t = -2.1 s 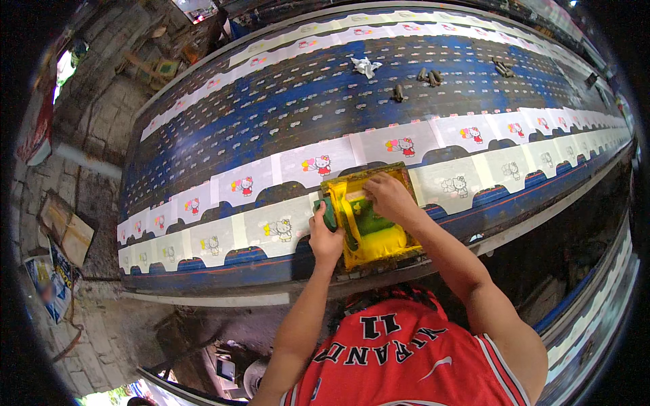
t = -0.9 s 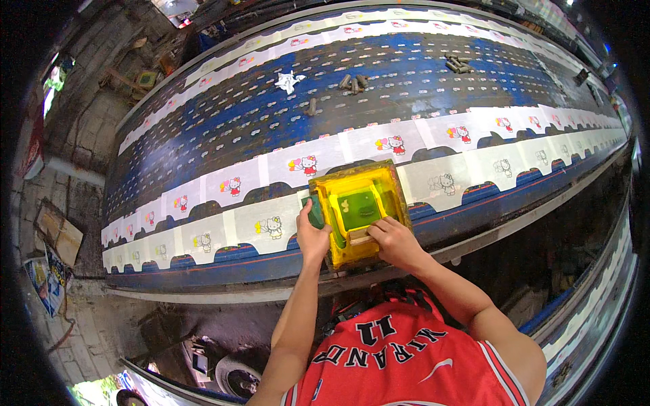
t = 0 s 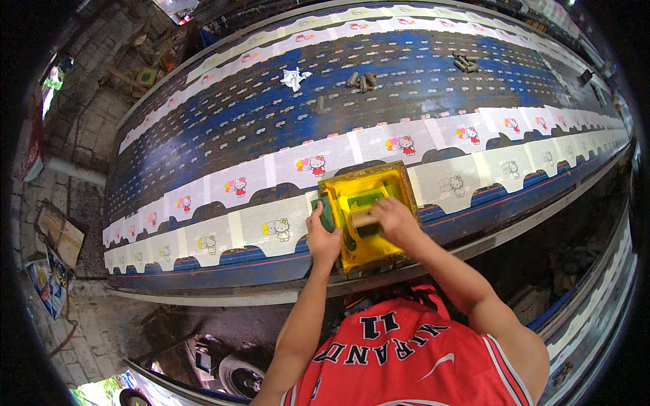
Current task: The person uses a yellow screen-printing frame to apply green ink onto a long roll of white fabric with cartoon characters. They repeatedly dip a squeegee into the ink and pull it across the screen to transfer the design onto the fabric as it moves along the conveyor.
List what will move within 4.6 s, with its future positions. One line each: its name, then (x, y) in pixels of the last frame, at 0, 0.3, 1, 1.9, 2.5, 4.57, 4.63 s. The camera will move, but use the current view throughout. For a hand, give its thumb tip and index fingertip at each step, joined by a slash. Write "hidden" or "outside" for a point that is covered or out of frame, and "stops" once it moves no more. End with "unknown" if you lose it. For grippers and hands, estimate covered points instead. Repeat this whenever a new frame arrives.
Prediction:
yellow screen-printing frame: (370, 215) (374, 211) (442, 197) (447, 198) (471, 184) (520, 172) (524, 169)
wooden squeegee: (369, 217) (380, 235) (460, 214) (442, 171) (483, 205) (535, 190) (540, 186)
left hand: (336, 228)/(318, 202) (340, 226)/(321, 203) (414, 207)/(398, 182) (418, 208)/(402, 181) (446, 197)/(430, 172) (504, 184)/(493, 161) (510, 180)/(499, 159)
right hand: (379, 225)/(372, 216) (396, 244)/(385, 233) (471, 220)/(467, 213) (452, 174)/(448, 167) (494, 216)/(489, 202) (540, 201)/(538, 189) (546, 196)/(544, 185)

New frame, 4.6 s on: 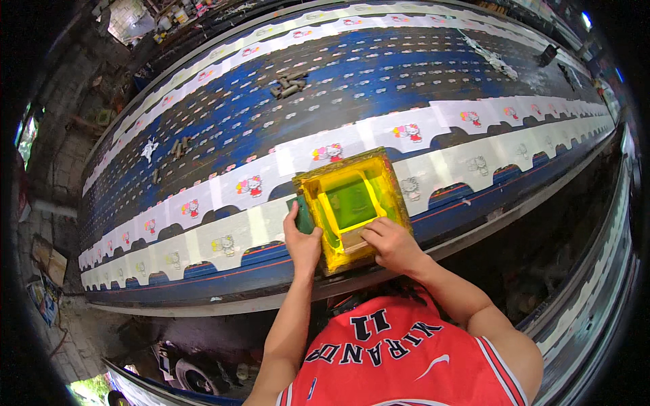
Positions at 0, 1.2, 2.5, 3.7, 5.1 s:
yellow screen-printing frame: (351, 209) (398, 199) (466, 177) (469, 176) (510, 158)
wooden squeegee: (359, 238) (395, 184) (483, 193) (484, 197) (527, 171)
left hand: (318, 229)/(295, 205) (369, 214)/(349, 189) (443, 188)/(425, 166) (445, 188)/(429, 165) (495, 167)/(481, 147)
right hand: (377, 249)/(365, 236) (409, 188)/(402, 180) (492, 200)/(489, 192) (493, 202)/(488, 192) (533, 177)/(529, 169)

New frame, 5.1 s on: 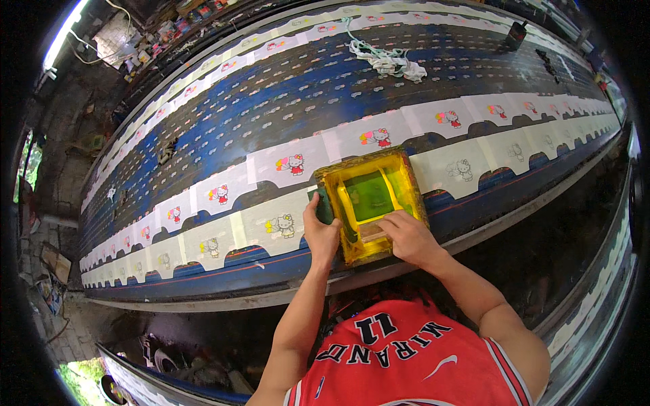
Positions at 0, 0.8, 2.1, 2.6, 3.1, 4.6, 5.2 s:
yellow screen-printing frame: (371, 205) (375, 204) (377, 205) (439, 180) (451, 181) (492, 161) (505, 164)
wooden squeegee: (376, 229) (383, 228) (382, 236) (450, 204) (466, 201) (506, 180) (520, 179)
left hand: (334, 220)/(313, 196) (342, 221)/(322, 197) (343, 223)/(321, 197) (410, 198)/(387, 174) (426, 193)/(405, 169) (472, 173)/(456, 148) (488, 174)/(474, 151)
right hand: (390, 237)/(381, 225) (397, 235)/(389, 225) (396, 241)/(388, 232) (463, 212)/(455, 200) (477, 208)/(471, 197) (515, 188)/(510, 178) (528, 187)/(523, 176)

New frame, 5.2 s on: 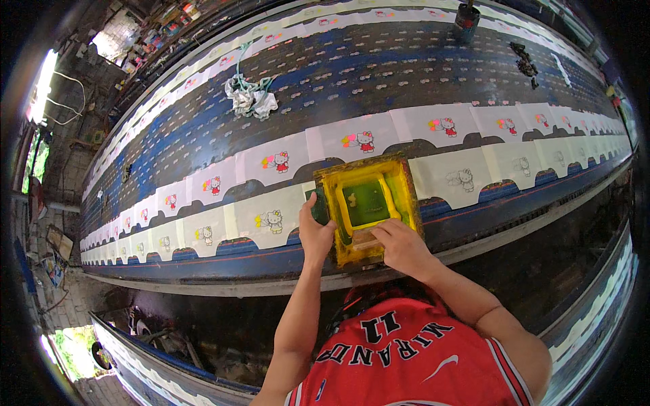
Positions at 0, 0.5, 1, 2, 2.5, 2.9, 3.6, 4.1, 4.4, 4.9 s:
yellow screen-printing frame: (369, 210) (368, 210) (368, 210) (450, 190) (451, 190) (452, 190) (453, 189) (503, 173) (510, 175) (511, 176)
wooden squeegee: (369, 236) (375, 248) (362, 202) (462, 212) (463, 213) (465, 219) (465, 213) (517, 192) (524, 191) (527, 204)
left hand: (331, 222)/(313, 195) (334, 223)/(317, 196) (334, 220)/(315, 193) (421, 202)/(403, 172) (421, 203)/(403, 172) (422, 202)/(405, 174) (423, 202)/(406, 174) (480, 187)/(467, 158) (492, 185)/(478, 159) (491, 186)/(478, 160)
right hand: (384, 248)/(374, 233) (392, 252)/(380, 239) (375, 208)/(366, 198) (473, 220)/(467, 209) (475, 223)/(467, 210) (475, 222)/(469, 211) (474, 220)/(469, 209) (525, 201)/(521, 190) (531, 199)/(528, 190) (534, 211)/(530, 200)

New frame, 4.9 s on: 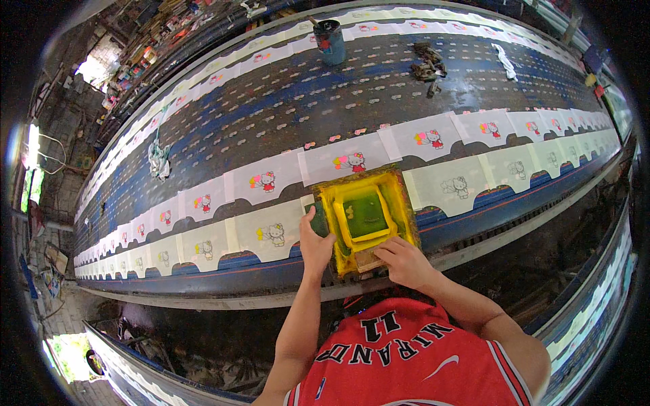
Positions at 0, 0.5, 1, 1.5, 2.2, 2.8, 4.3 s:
yellow screen-printing frame: (366, 220) (367, 219) (368, 217) (447, 193) (448, 196) (448, 197) (505, 180)
wooden squeegee: (373, 257) (354, 190) (373, 243) (458, 217) (460, 218) (447, 188) (521, 196)
left hand: (331, 234)/(312, 208) (334, 234)/(314, 206) (337, 231)/(317, 204) (417, 209)/(398, 182) (418, 210)/(400, 183) (419, 210)/(403, 182) (487, 190)/(474, 167)
right hand: (388, 264)/(378, 253) (369, 195)/(361, 188) (391, 251)/(380, 241) (469, 226)/(463, 215) (473, 226)/(466, 215) (459, 196)/(451, 185) (529, 203)/(525, 194)

